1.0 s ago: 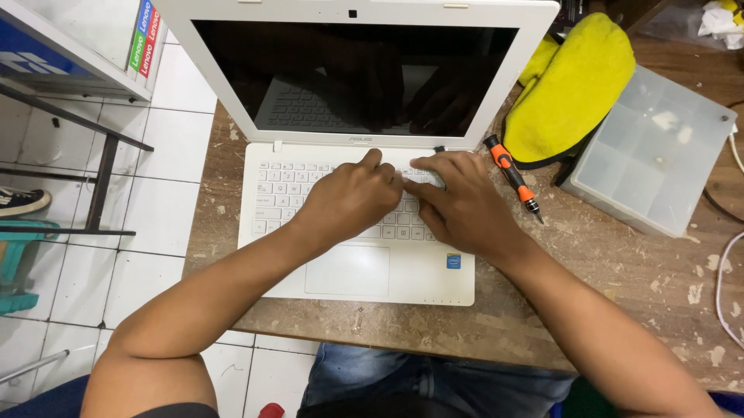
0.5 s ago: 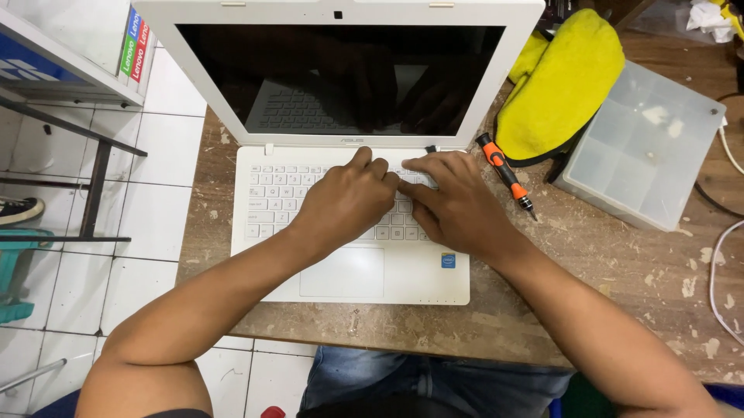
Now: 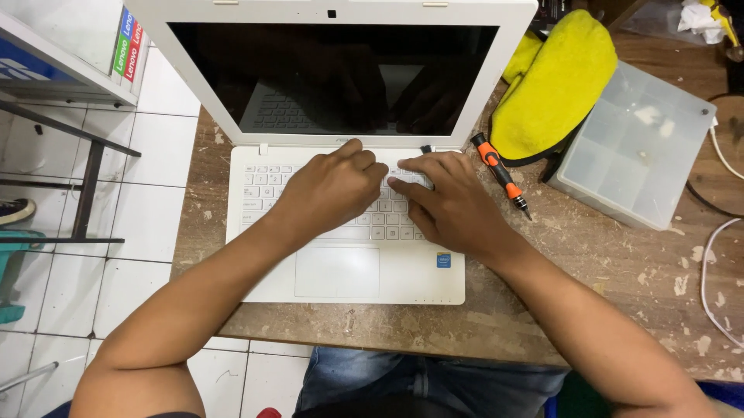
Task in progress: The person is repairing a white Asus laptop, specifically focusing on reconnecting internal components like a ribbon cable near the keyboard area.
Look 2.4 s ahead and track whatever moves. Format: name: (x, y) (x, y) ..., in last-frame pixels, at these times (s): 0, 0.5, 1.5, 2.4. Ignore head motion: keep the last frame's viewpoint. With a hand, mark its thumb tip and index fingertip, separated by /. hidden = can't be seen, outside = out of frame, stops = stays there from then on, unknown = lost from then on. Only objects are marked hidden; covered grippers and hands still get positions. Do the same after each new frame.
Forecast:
small black pry tool: (425, 150) (430, 161) (381, 165) (419, 156)
left hand: (375, 180)/(370, 181) (364, 154)/(379, 154) (345, 151)/(344, 171) (365, 179)/(386, 185)
right hand: (413, 198)/(394, 186) (428, 167)/(429, 154) (374, 171)/(366, 157) (401, 166)/(402, 140)

